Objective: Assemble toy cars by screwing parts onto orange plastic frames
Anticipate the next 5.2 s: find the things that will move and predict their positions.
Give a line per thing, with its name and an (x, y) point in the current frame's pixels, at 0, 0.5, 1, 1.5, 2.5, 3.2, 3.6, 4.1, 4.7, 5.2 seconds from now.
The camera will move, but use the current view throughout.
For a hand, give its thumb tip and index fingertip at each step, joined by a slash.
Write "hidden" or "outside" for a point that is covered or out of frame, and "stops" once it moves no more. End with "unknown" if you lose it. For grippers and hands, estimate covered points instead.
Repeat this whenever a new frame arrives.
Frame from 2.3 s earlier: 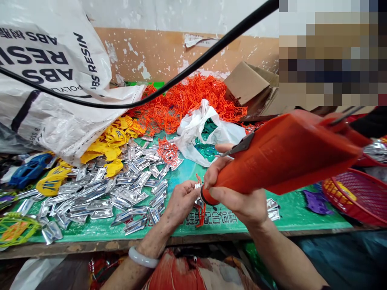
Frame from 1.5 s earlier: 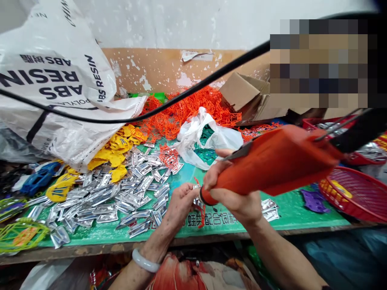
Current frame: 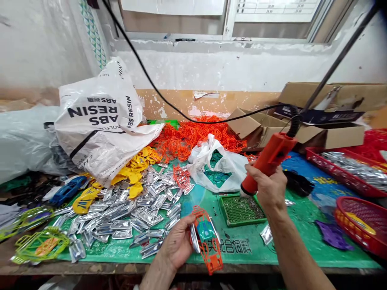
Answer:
orange car frame with chrome sides: (207, 240) (175, 235) (151, 242) (184, 232) (205, 246) (219, 222) (218, 223) (215, 221) (221, 227) (216, 227)
yellow car hood: hidden hidden hidden (181, 208) (206, 214) (241, 229) (240, 230) (236, 228) (230, 222) (242, 241)
left hand: (200, 216)/(203, 213) (163, 214)/(167, 208) (135, 226)/(139, 219) (173, 211)/(178, 206) (214, 218)/(217, 220) (220, 243)/(237, 223) (231, 248)/(244, 225) (225, 243)/(240, 223) (224, 239)/(238, 230) (219, 251)/(240, 242)
right hand: (249, 165)/(259, 162) (171, 180)/(169, 178) (134, 196)/(135, 191) (189, 203)/(184, 201) (203, 198)/(196, 193) (246, 258)/(238, 208) (236, 261)/(236, 211) (230, 252)/(230, 210) (231, 239)/(225, 204) (241, 250)/(236, 216)

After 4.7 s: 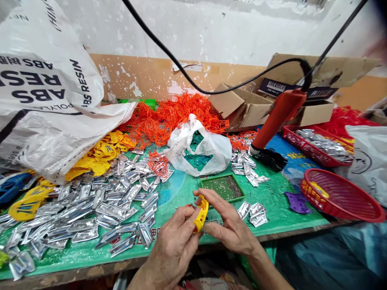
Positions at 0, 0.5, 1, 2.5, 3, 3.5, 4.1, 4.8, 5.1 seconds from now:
orange car frame with chrome sides: (192, 219) (187, 219) (194, 223) (185, 225) (183, 227) (184, 257) (189, 253) (184, 251) (184, 253)
yellow car hood: (201, 213) (212, 234) (217, 246) (212, 247) (209, 245) (205, 229) (204, 221) (196, 218) (195, 217)
left hand: (195, 231)/(210, 220) (190, 244)/(212, 232) (191, 250)/(217, 243) (196, 255)/(206, 249) (193, 251)/(206, 248) (194, 264)/(199, 244) (198, 253)/(200, 232) (199, 224)/(202, 226) (200, 225)/(203, 226)
right hand: (203, 231)/(197, 194) (212, 241)/(207, 208) (215, 253)/(209, 219) (217, 244)/(220, 254) (214, 243)/(216, 251) (210, 244)/(213, 227) (205, 225)/(210, 218) (194, 219)/(203, 216) (192, 219)/(202, 215)

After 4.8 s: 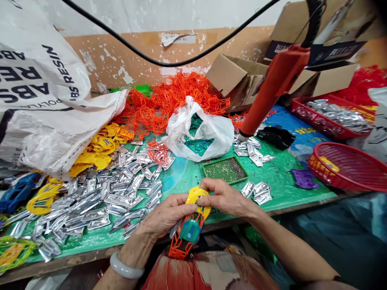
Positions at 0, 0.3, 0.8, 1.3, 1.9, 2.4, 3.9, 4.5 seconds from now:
orange electric screwdriver: (273, 89) (273, 89) (273, 89) (273, 89) (264, 118) (268, 129) (276, 129) (276, 131)
orange car frame with chrome sides: (187, 231) (188, 233) (188, 229) (193, 223) (196, 219) (200, 220) (203, 222) (203, 223)
yellow car hood: (198, 201) (196, 200) (194, 198) (195, 192) (197, 188) (200, 189) (202, 192) (202, 194)
left hand: (201, 207)/(204, 208) (201, 207)/(205, 208) (194, 206)/(198, 205) (197, 198)/(199, 196) (199, 193)/(200, 194) (202, 194)/(204, 194) (205, 196)/(207, 197) (203, 198)/(207, 197)
right hand: (196, 202)/(205, 199) (194, 202)/(204, 198) (192, 203)/(191, 192) (267, 92)/(267, 74) (230, 142)/(238, 139) (235, 145)/(239, 144) (237, 146)/(244, 144) (219, 160)/(225, 150)

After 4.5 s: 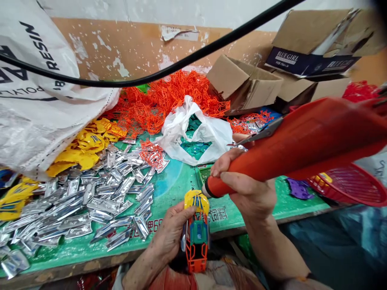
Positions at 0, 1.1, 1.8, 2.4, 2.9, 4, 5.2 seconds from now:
orange electric screwdriver: (290, 147) (273, 161) (268, 150) (254, 153) (251, 152) (284, 162) (264, 170)
orange car frame with chrome sides: (197, 236) (196, 238) (190, 229) (192, 228) (192, 227) (194, 227) (190, 231)
yellow car hood: (197, 202) (195, 203) (189, 197) (190, 197) (190, 196) (189, 196) (186, 198)
left hand: (198, 207)/(202, 206) (199, 209)/(200, 208) (192, 204)/(194, 200) (194, 203)/(195, 200) (195, 202)/(195, 199) (194, 201)/(196, 198) (194, 202)/(193, 201)
right hand: (220, 173)/(227, 161) (204, 183)/(212, 175) (226, 165)/(233, 166) (219, 165)/(224, 165) (215, 165)/(222, 167) (211, 183)/(218, 174) (203, 194)/(211, 174)

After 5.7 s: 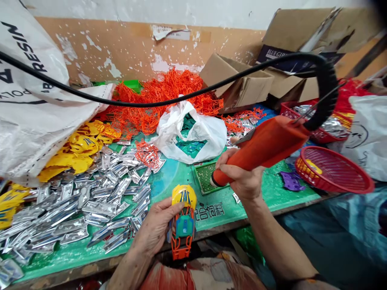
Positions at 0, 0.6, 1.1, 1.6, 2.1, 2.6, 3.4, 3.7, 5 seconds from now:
orange electric screwdriver: (260, 149) (247, 152) (244, 153) (274, 139) (270, 151) (264, 155) (278, 160) (292, 149) (286, 129)
orange car frame with chrome sides: (183, 227) (182, 229) (185, 231) (188, 231) (191, 231) (192, 231) (191, 234) (190, 234) (184, 276)
yellow car hood: (184, 197) (183, 198) (187, 199) (190, 199) (193, 199) (191, 200) (191, 202) (192, 202) (188, 231)
left hand: (187, 204)/(189, 201) (184, 201)/(185, 201) (185, 206)/(185, 204) (185, 202)/(189, 202) (189, 203)/(194, 201) (190, 204)/(195, 202) (185, 205)/(192, 207) (192, 217)/(195, 201) (180, 262)/(183, 232)
right hand: (223, 164)/(228, 161) (214, 167)/(219, 166) (209, 166)/(215, 166) (225, 163)/(233, 148) (209, 180)/(216, 158) (200, 184)/(207, 183) (206, 188)/(216, 178) (224, 178)/(236, 152) (255, 151)/(266, 139)

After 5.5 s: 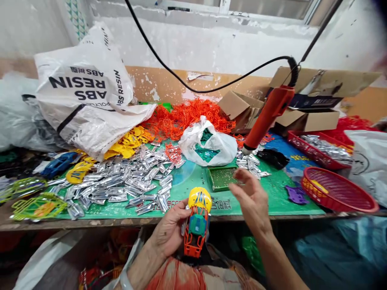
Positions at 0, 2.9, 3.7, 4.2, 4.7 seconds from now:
bare orange car frame: (174, 154) (171, 169) (183, 183) (185, 184) (185, 186)
teal car canopy: hidden hidden (190, 181) (195, 186) (196, 186)
left hand: (196, 210)/(196, 200) (164, 167)/(166, 162) (187, 178)/(186, 177) (187, 180)/(186, 179) (188, 181)/(188, 181)
right hand: (231, 182)/(236, 169) (209, 155)/(211, 151) (194, 193)/(184, 186) (192, 190)/(191, 178) (196, 191)/(192, 177)

